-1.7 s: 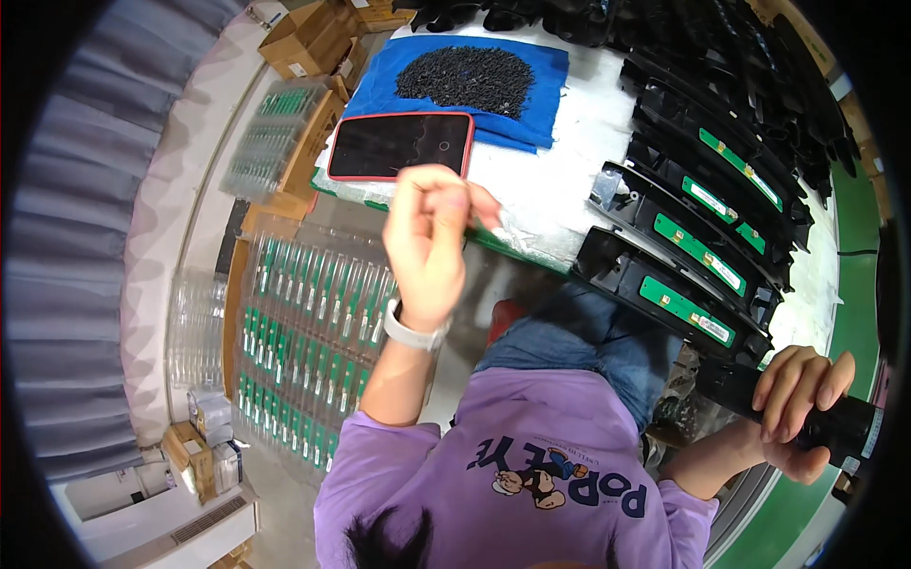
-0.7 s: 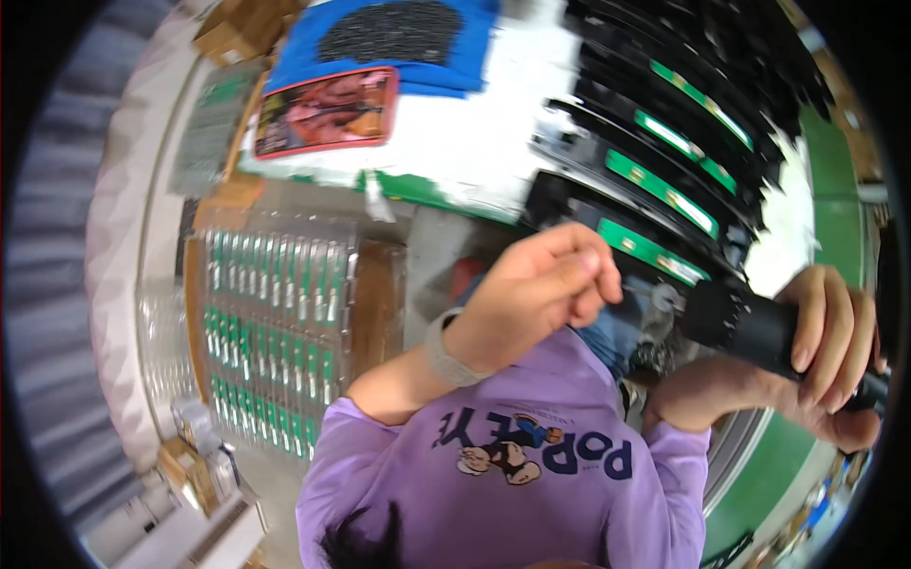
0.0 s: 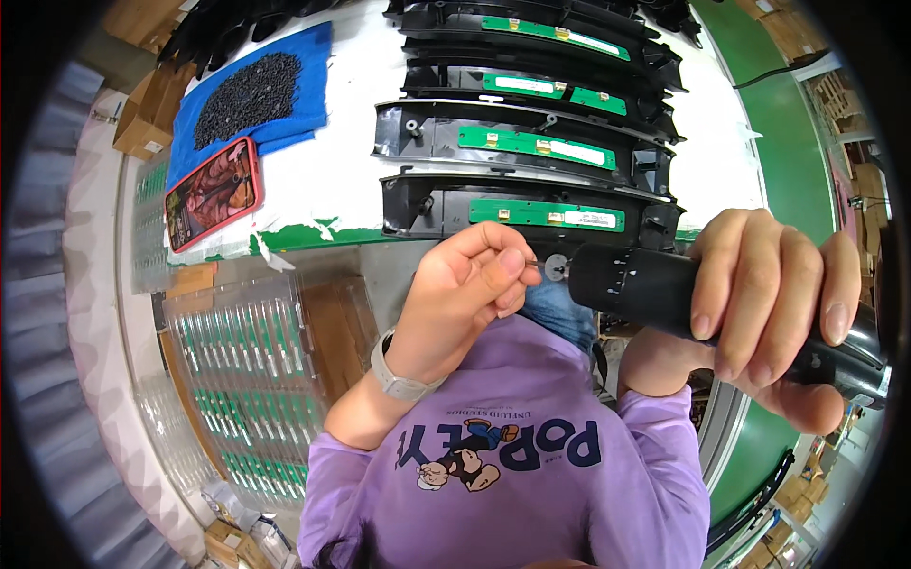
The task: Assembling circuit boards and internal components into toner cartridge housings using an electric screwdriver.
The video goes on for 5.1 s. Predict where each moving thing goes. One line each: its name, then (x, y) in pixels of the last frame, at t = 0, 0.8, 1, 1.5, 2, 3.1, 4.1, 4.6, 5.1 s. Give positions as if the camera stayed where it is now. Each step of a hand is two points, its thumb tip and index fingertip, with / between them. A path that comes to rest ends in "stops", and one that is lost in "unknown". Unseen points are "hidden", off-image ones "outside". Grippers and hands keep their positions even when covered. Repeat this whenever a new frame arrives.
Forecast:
black electric screwdriver: (712, 306) (789, 184) (776, 123) (762, 122) (751, 266) (777, 192) (740, 100) (784, 194) (727, 327)
left hand: (511, 252)/(524, 255) (547, 267)/(566, 271) (546, 276)/(561, 276) (554, 278)/(572, 279) (579, 256)/(591, 263) (558, 287)/(572, 286) (558, 282)/(570, 291) (553, 276)/(561, 279) (554, 281)/(557, 286)
right hand: (799, 444)/(828, 330) (870, 225)/(829, 117) (817, 119)/(763, 54) (830, 133)/(783, 68) (851, 360)/(850, 232) (875, 230)/(836, 136) (726, 35)/(710, 40) (873, 256)/(838, 144) (796, 438)/(816, 349)

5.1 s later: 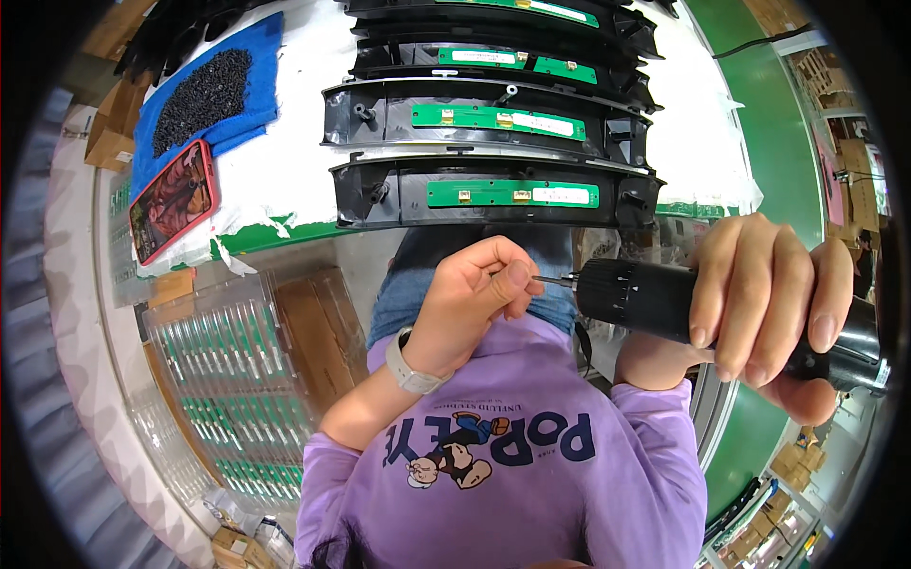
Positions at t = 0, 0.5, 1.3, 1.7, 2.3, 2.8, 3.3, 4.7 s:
black electric screwdriver: (719, 313) (706, 327) (799, 318) (772, 301) (623, 143) (664, 99) (850, 228) (603, 252)
left hand: (525, 265)/(530, 270) (524, 276)/(527, 279) (500, 291)/(496, 296) (477, 258)/(493, 258) (481, 262)/(495, 256) (472, 268)/(486, 282) (463, 281)/(468, 272) (441, 266)/(463, 266)
right hand: (796, 434)/(820, 339) (776, 452)/(794, 352) (753, 436)/(707, 326) (815, 458)/(851, 316) (776, 299)/(667, 45) (487, 182)/(514, 106) (862, 337)/(797, 154) (774, 444)/(750, 170)

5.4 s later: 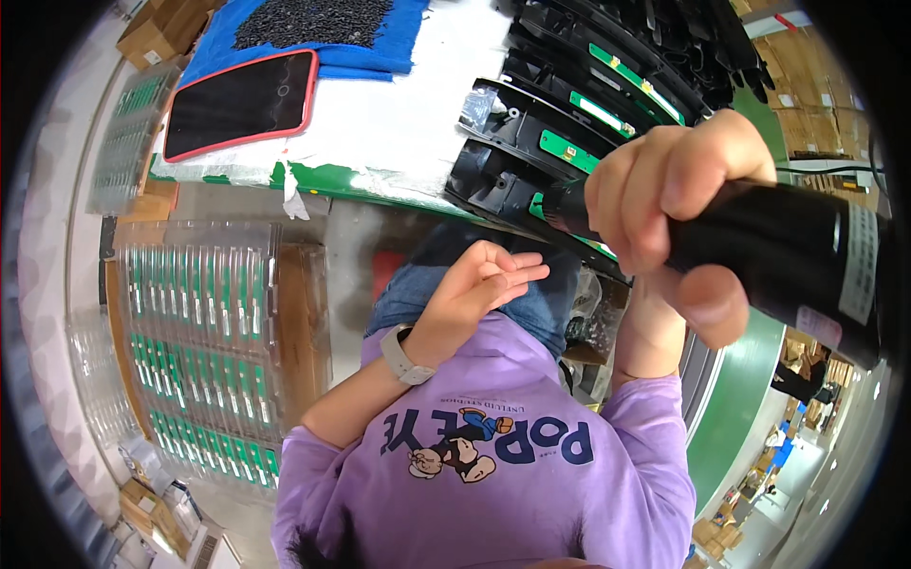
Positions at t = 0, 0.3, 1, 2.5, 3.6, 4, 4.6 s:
black electric screwdriver: (719, 242) (730, 230) (690, 356) (729, 358) (768, 318) (768, 309) (767, 223)
left hand: (508, 272)/(515, 266) (515, 279)/(520, 277) (512, 276)/(561, 262) (533, 326)/(543, 311) (538, 288)/(554, 267) (543, 276)/(559, 255) (548, 310)/(574, 284)
right hand: (654, 322)/(665, 191) (722, 270)/(684, 154) (737, 460)/(747, 377) (760, 420)/(755, 361) (789, 383)/(796, 299) (767, 370)/(776, 295) (747, 203)/(756, 193)

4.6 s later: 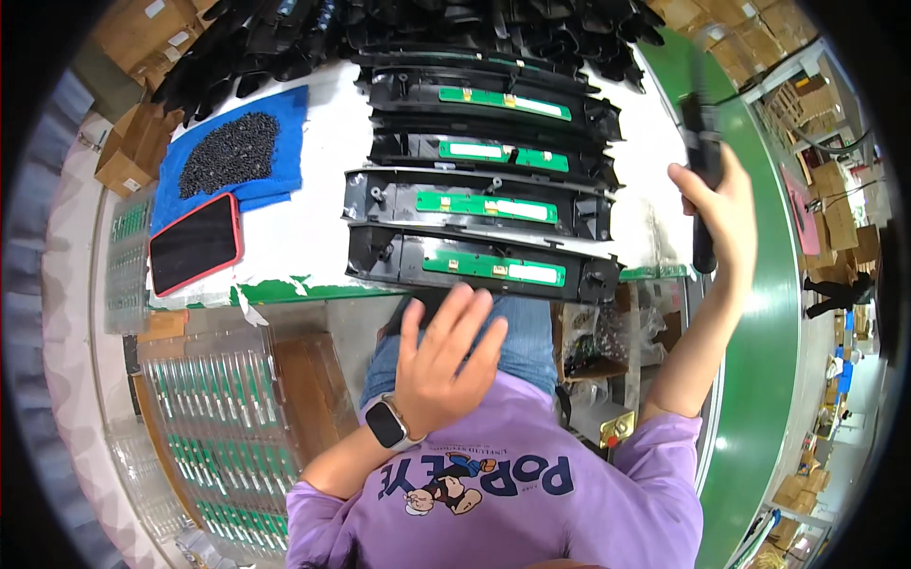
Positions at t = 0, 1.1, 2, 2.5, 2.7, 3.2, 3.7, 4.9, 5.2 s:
black electric screwdriver: (703, 178) hidden (674, 179) stops
batch of black housings with green circuit boards: (487, 185) (504, 175) (781, 315) (752, 360) (754, 358) (773, 401) stops
black housing with blue buttons: hidden hidden hidden hidden hidden hidden hidden (500, 90) (477, 128)
left hand: (490, 352)/(501, 323) (507, 232)/(518, 216) (795, 274)/(776, 282) (742, 327)/(732, 319) (700, 286)/(697, 279) (533, 233)/(550, 226) (474, 182)/(481, 175) (436, 120)/(438, 72) (411, 182)/(427, 156)
right hand: (675, 167)/(688, 150) (567, 133)/(534, 93) (783, 348)/(789, 311) (768, 383)/(765, 379) (768, 381)/(767, 386) (711, 247)/(728, 217) outside (600, 145)/(620, 115) (557, 178)/(579, 153)

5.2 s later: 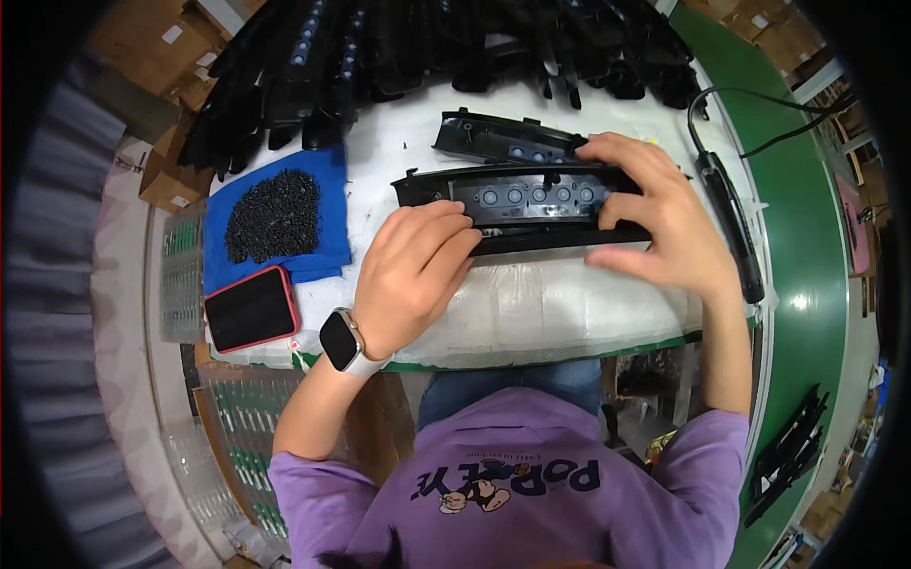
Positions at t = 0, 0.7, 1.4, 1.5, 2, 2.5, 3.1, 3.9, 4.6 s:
black housing with blue buttons: (524, 206) (540, 262) (532, 222) stops
black housing with blue buttons: hidden (547, 174) (553, 190) (544, 202) (530, 173) stops
black housing with blue buttons: (524, 145) (567, 147) (587, 129) (570, 129) (518, 131) stops
black housing with blue buttons: hidden hidden hidden hidden hidden hidden (554, 305) (537, 271) (537, 271)
left hand: (459, 257)/(472, 236) (474, 305)/(476, 272) (507, 259)/(527, 182) (495, 262)/(505, 216) (505, 307)/(514, 214) (523, 259)/(515, 174) (458, 324)/(472, 240) (486, 313)/(476, 236) (274, 475)/(261, 478)
right hand: (608, 253)/(631, 226) (662, 156)/(646, 139) (666, 129)/(651, 113) (643, 119)/(626, 104) (570, 128)/(559, 118) outside (653, 278)/(652, 261) (626, 188)/(635, 173) (463, 349)/(450, 347)

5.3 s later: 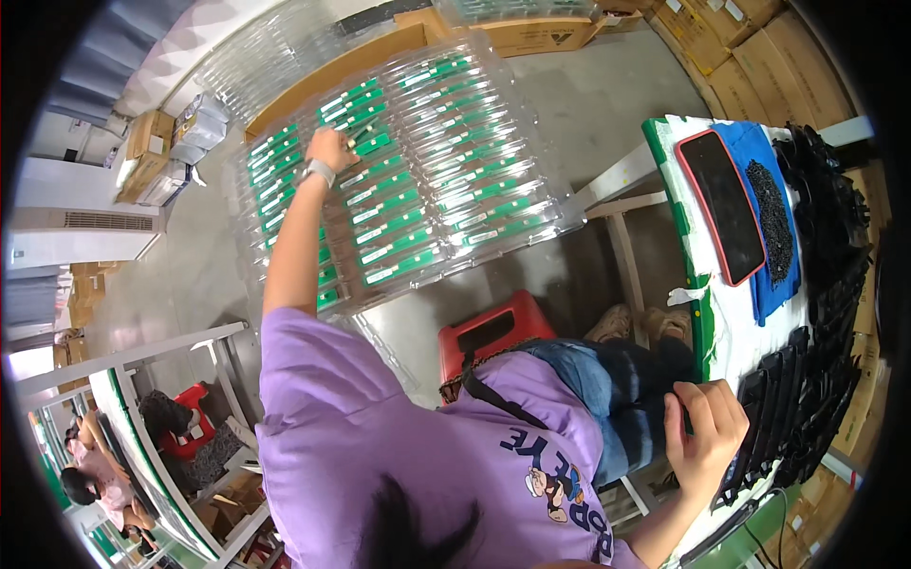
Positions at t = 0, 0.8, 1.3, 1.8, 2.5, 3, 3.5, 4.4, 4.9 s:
bunch of green circuit boards: (367, 139) (360, 106) (341, 98) (524, 65) (740, 428) (719, 459) (771, 392) (760, 402) (756, 419)
green circuit board: hidden hidden hidden hidden (724, 462) (716, 481) (745, 455) (740, 446) (751, 476)
left hand: (355, 162)/(348, 148) (342, 128)/(345, 117) (331, 112)/(326, 99) (511, 108)/(505, 103) (719, 451)/(717, 443) (709, 472)/(706, 466) (773, 411)/(764, 392) (770, 412)/(754, 405) (756, 425)/(758, 416)
right hand: (677, 397)/(687, 390) (651, 392)/(660, 387) (614, 386)/(629, 389) (644, 409)/(653, 412) (699, 481)/(717, 473) (689, 496)/(702, 488) (732, 473)/(737, 478) (728, 468)/(734, 477) (742, 434)/(758, 439)

